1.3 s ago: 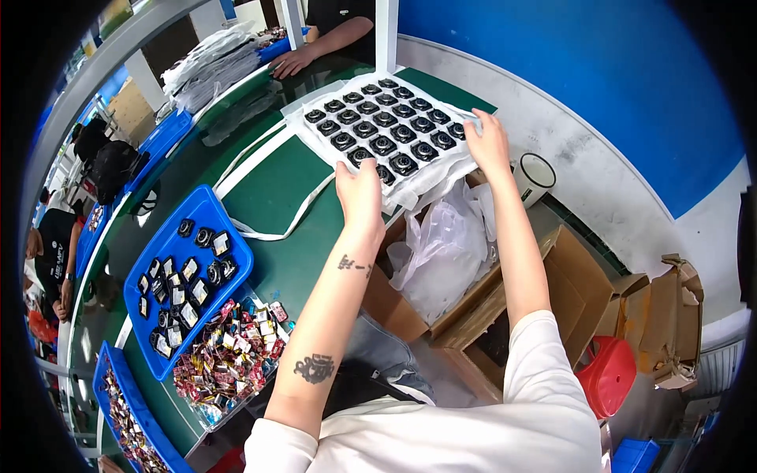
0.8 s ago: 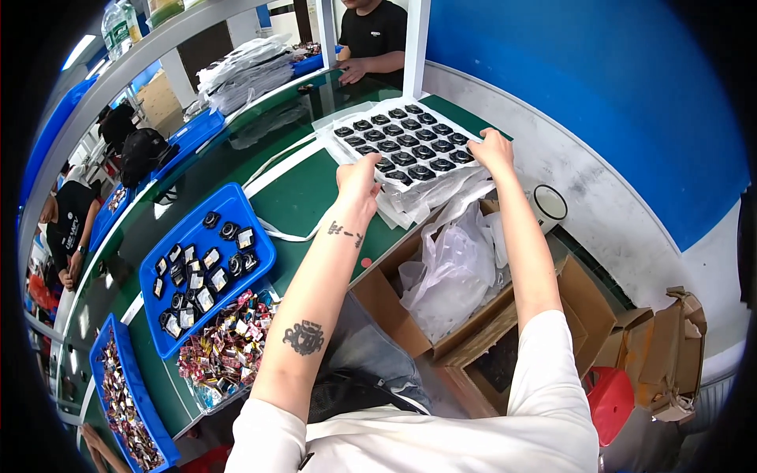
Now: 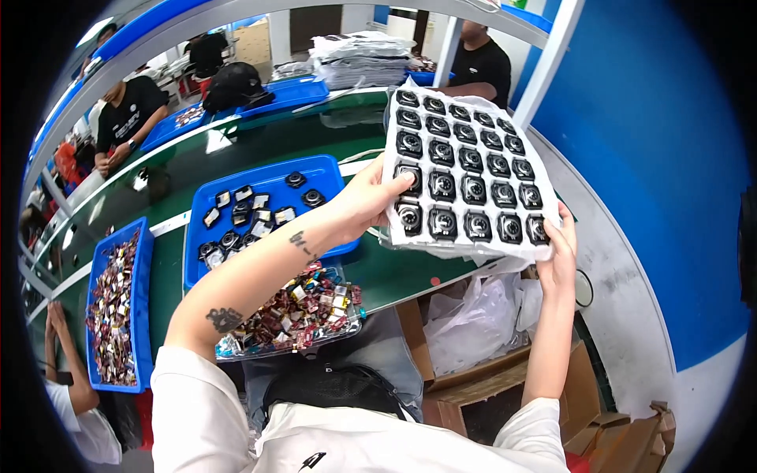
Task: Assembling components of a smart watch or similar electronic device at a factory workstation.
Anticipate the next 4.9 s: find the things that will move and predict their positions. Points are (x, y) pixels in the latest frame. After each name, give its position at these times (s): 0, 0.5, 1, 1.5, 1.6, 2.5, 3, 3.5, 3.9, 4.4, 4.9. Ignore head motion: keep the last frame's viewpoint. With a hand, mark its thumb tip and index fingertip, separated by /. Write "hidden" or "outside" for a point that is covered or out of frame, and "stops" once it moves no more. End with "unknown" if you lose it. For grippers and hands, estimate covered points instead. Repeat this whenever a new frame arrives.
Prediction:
clear plastic compartment tray: (468, 171) (254, 303) (217, 292) (205, 260) (198, 247) (196, 269) (215, 273) (212, 275) (204, 191) (234, 229) (221, 154)
white foam wrapping sheet: (468, 175) (299, 295) (276, 295) (253, 284) (245, 273) (250, 302) (260, 312) (256, 304) (239, 234) (273, 258) (245, 170)
batch of black smartwatch cases: (468, 166) (306, 269) (284, 268) (251, 246) (242, 242) (254, 274) (263, 269) (262, 258) (260, 240) (260, 221) (260, 221)
left hand: (413, 177)/(414, 163) (197, 294)/(213, 277) (178, 290)/(194, 295) (101, 256)/(141, 263) (103, 265)/(146, 274) (140, 343)/(142, 313) (159, 339)/(150, 337) (170, 347)/(160, 302) (127, 233)/(125, 220) (187, 256)/(191, 242) (156, 133)/(174, 176)
right hand: (546, 221)/(552, 199) (405, 296)/(402, 239) (406, 293)/(362, 243) (348, 247)/(345, 229) (347, 242)/(343, 228) (347, 296)/(334, 286) (341, 313)/(332, 294) (323, 281)/(314, 268) (317, 193)/(320, 183) (336, 229)/(326, 222) (313, 155)/(315, 150)

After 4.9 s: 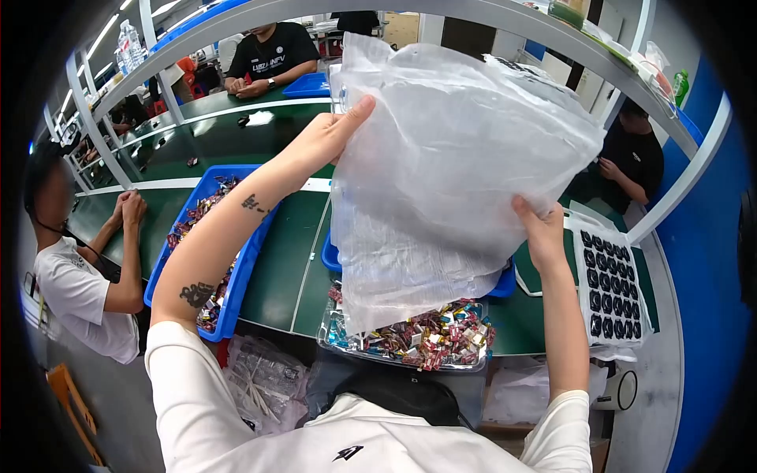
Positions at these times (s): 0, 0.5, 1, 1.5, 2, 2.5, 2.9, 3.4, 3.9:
clear plastic compartment tray: (444, 160) (449, 167) (472, 174) (570, 249) (591, 227) (616, 445) outside (548, 472) hidden
white foam wrapping sheet: (438, 177) (448, 172) (493, 176) (547, 237) (561, 230) (571, 386) (599, 411) (562, 389) (562, 389)
left hand: (373, 98)/(366, 150) (361, 112)/(386, 136) (477, 235)/(489, 155) (504, 249)/(526, 185) (534, 221)/(575, 149) (606, 376)/(599, 376) (568, 412)/(581, 391) (514, 420)/(531, 413) (443, 422)/(464, 405)
right hand: (514, 199)/(512, 192) (531, 177)/(521, 172) (542, 172)/(514, 164) (614, 251)/(591, 231) (645, 276)/(646, 265) (600, 472)/(604, 466) outside (506, 389)/(515, 382) (540, 394)/(536, 394)

